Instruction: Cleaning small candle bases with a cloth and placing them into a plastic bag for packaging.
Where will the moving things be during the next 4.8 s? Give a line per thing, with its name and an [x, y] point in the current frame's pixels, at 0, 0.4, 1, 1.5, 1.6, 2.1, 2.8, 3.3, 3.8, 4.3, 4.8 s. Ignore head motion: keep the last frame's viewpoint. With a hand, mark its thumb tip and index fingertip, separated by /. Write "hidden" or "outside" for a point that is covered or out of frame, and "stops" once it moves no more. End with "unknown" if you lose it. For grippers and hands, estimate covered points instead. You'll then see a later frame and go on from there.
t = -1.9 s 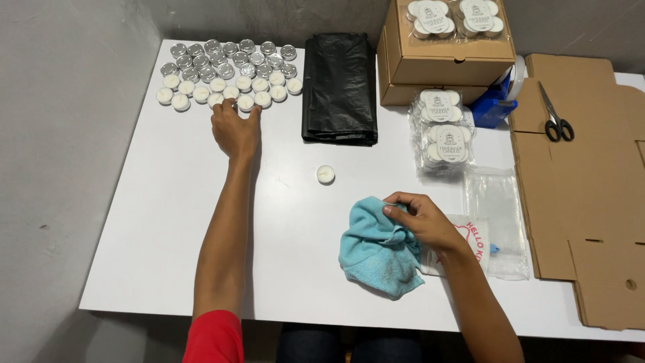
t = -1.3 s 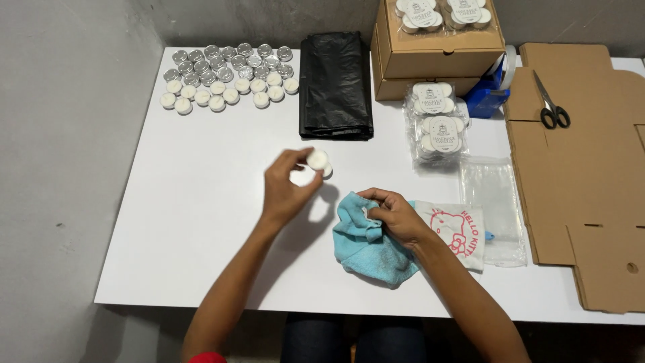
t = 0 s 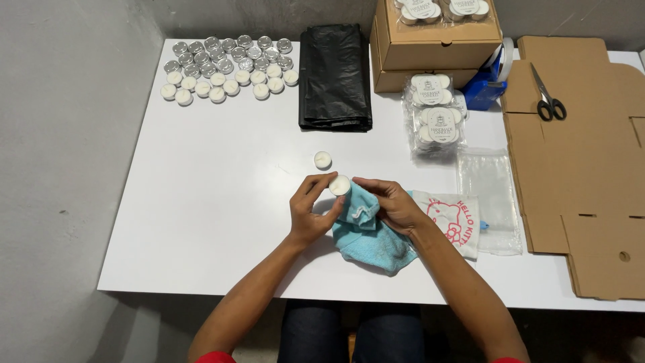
left hand: [343, 195]/[334, 171] [351, 200]/[344, 177] [347, 201]/[344, 178] [345, 202]/[342, 180] [347, 202]/[341, 179] [351, 201]/[346, 177] [347, 199]/[341, 177] [345, 201]/[341, 177] [352, 200]/[340, 176] [348, 196]/[336, 168] [352, 200]/[340, 169]
right hand: [363, 197]/[355, 180] [361, 193]/[360, 186] [353, 206]/[352, 181] [354, 203]/[353, 182] [359, 197]/[356, 182] [365, 185]/[360, 182] [360, 194]/[355, 186] [355, 197]/[351, 177] [361, 190]/[355, 172] stops

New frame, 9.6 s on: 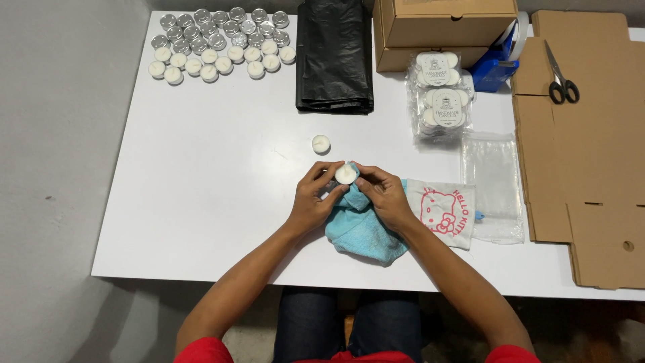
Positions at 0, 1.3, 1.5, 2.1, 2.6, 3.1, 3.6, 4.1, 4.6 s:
right hand: [355, 178]/[351, 167] [359, 177]/[363, 158] [360, 176]/[355, 159] [358, 177]/[351, 160] [356, 178]/[352, 167] [358, 181]/[352, 163] [358, 183]/[354, 168] [356, 178]/[353, 159] [356, 178]/[357, 154]

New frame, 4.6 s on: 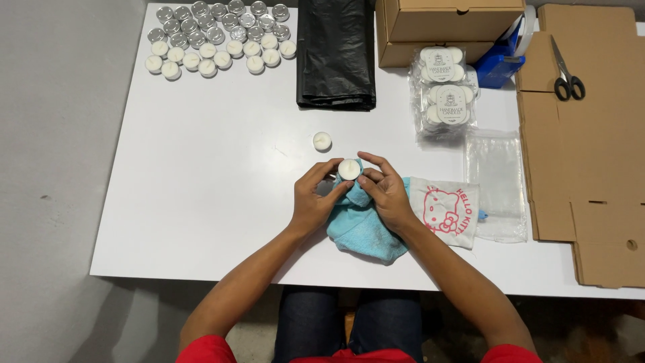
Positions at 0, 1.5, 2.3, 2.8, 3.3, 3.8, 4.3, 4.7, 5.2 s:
white tealight candle: [349, 169] [349, 172] [351, 125] stops
white tealight candle: [255, 64] [255, 64] [255, 64] [255, 64] [253, 62] [331, 149] [351, 162] [348, 170] [350, 168]
left hand: [353, 182]/[342, 156] [350, 182]/[347, 156] [347, 137]/[344, 119] [265, 94]/[250, 83] [262, 70]/[244, 65] [334, 164]/[327, 134] [351, 174]/[346, 145] [349, 181]/[347, 157] [352, 180]/[345, 154]
right hand: [358, 177]/[359, 152] [355, 179]/[354, 160] [360, 170]/[357, 158] [358, 171]/[353, 158] [359, 174]/[353, 160] [372, 165]/[375, 156] [365, 166]/[360, 149] [358, 173]/[354, 152] [362, 172]/[360, 158]

